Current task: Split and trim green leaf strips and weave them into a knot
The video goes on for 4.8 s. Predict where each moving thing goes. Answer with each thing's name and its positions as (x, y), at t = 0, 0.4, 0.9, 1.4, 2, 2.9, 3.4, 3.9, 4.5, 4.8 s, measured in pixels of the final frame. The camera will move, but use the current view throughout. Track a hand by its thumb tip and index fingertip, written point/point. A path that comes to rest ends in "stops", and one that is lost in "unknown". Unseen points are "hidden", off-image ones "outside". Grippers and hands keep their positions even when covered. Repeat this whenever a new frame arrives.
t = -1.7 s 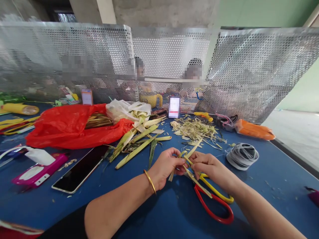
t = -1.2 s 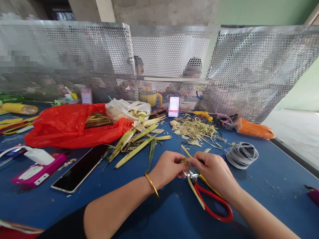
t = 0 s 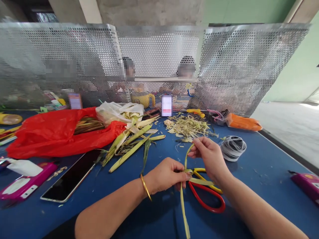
knotted green leaf strips: (187, 173) (176, 156) (177, 159) (174, 152) (175, 152) (175, 156) (179, 161) (183, 166) (178, 156) (182, 161)
left hand: (197, 176)/(187, 186) (183, 155)/(179, 164) (183, 162)/(182, 167) (183, 155)/(177, 160) (181, 152)/(179, 153) (179, 146)/(179, 157) (187, 160)/(183, 167) (192, 170)/(186, 180) (180, 146)/(183, 160) (186, 157)/(186, 165)
right hand: (192, 137)/(195, 145) (185, 153)/(187, 159) (185, 152)/(188, 158) (173, 170)/(173, 172) (172, 185)/(168, 184) (184, 149)/(184, 159) (183, 147)/(189, 160) (176, 157)/(181, 165) (192, 138)/(192, 151) (182, 148)/(186, 158)

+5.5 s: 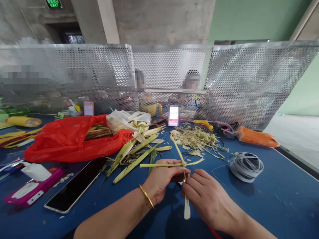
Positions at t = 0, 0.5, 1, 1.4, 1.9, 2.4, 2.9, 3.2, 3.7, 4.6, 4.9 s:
knotted green leaf strips: (184, 165) (183, 165) (184, 166) (184, 169) (190, 176) (192, 184) (193, 184) (187, 173) (182, 161) (185, 162) (183, 160)
left hand: (190, 170)/(185, 165) (186, 165)/(185, 166) (188, 168)/(185, 170) (190, 170)/(185, 173) (195, 178)/(191, 184) (198, 182)/(193, 193) (203, 192)/(197, 205) (192, 165)/(192, 178) (185, 163)/(186, 163) (184, 163)/(190, 157) (177, 162)/(187, 157)
right hand: (184, 191)/(186, 199) (191, 170)/(189, 168) (188, 175)/(194, 186) (190, 180)/(202, 192) (190, 167)/(191, 176) (195, 162)/(202, 175) (187, 171)/(189, 179) (196, 165)/(195, 170) (187, 178)/(179, 174) (202, 165)/(196, 169) (194, 175)/(186, 173)

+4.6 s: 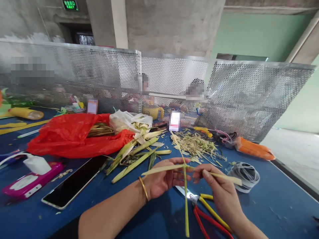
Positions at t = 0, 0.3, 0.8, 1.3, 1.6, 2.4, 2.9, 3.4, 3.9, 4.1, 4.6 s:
knotted green leaf strips: (185, 167) (183, 164) (180, 171) (185, 185) (184, 178) (189, 165) (184, 165) (177, 165) (191, 205) (183, 184) (182, 173)
left hand: (184, 168)/(190, 162) (177, 166)/(187, 162) (185, 171)/(185, 177) (195, 195)/(193, 204) (187, 172)/(190, 180) (185, 166)/(187, 159) (187, 162)/(190, 161) (179, 162)/(181, 161) (202, 204)/(196, 217) (188, 176)/(189, 189) (186, 171)/(187, 173)
right hand: (202, 170)/(196, 174) (193, 180)/(186, 178) (191, 196)/(178, 188) (177, 171)/(182, 178) (211, 151)/(209, 150) (195, 165)/(193, 172) (195, 167)/(187, 170) (182, 178)/(187, 189) (185, 170)/(188, 179) (190, 170)/(191, 173) (184, 183)/(183, 188)

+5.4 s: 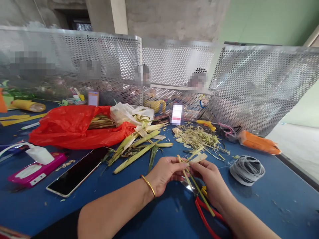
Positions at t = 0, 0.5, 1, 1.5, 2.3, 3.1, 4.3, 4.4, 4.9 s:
knotted green leaf strips: (185, 166) (178, 161) (188, 165) (182, 162) (184, 164) (185, 164) (193, 183) (194, 183) (184, 169)
left hand: (191, 165)/(190, 163) (183, 161)/(180, 157) (192, 169)/(192, 171) (189, 163)/(185, 162) (186, 168)/(182, 163) (187, 171)/(182, 165) (204, 190)/(194, 196) (203, 191)/(195, 198) (191, 172)/(188, 177)
right hand: (189, 161)/(189, 167) (186, 173)/(177, 172) (191, 161)/(197, 171) (194, 164)/(192, 164) (197, 157)/(192, 164) (191, 167)/(193, 174) (194, 156)/(196, 163) (196, 155)/(197, 162) (192, 163)/(192, 169)

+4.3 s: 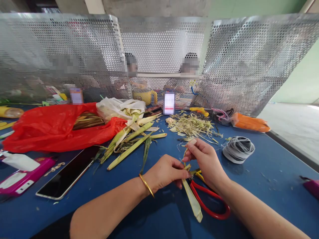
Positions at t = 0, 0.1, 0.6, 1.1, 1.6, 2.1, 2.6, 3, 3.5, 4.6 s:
knotted green leaf strips: (186, 169) (187, 169) (178, 157) (175, 152) (175, 150) (174, 147) (174, 151) (175, 153) (178, 158) (179, 155)
left hand: (196, 174)/(188, 180) (196, 175)/(189, 181) (183, 159)/(182, 163) (183, 155)/(178, 160) (183, 152)/(180, 154) (177, 143)/(176, 149) (183, 150)/(177, 154) (179, 142)/(178, 156) (184, 159)/(182, 165) (182, 149)/(186, 161)
right hand: (186, 142)/(189, 149) (187, 142)/(189, 148) (185, 150)/(185, 155) (179, 161)/(176, 162) (174, 172)/(175, 179) (180, 155)/(180, 155) (180, 160)/(184, 171) (181, 146)/(182, 156) (182, 147)/(186, 155) (195, 142)/(191, 144)

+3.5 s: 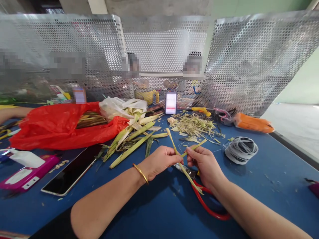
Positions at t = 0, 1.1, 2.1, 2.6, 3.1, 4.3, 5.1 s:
knotted green leaf strips: (180, 157) (181, 155) (177, 148) (177, 148) (183, 145) (178, 150) (179, 152)
left hand: (186, 159)/(184, 165) (184, 149)/(188, 161) (184, 148)/(180, 151) (182, 146)/(180, 151) (176, 145)/(181, 141) (180, 151)/(182, 149) (182, 152)/(183, 154)
right hand: (184, 147)/(188, 155) (197, 142)/(193, 143) (184, 153)/(186, 157) (185, 154)/(189, 164) (191, 147)/(189, 150) (184, 154)/(181, 161) (180, 155)/(179, 160)

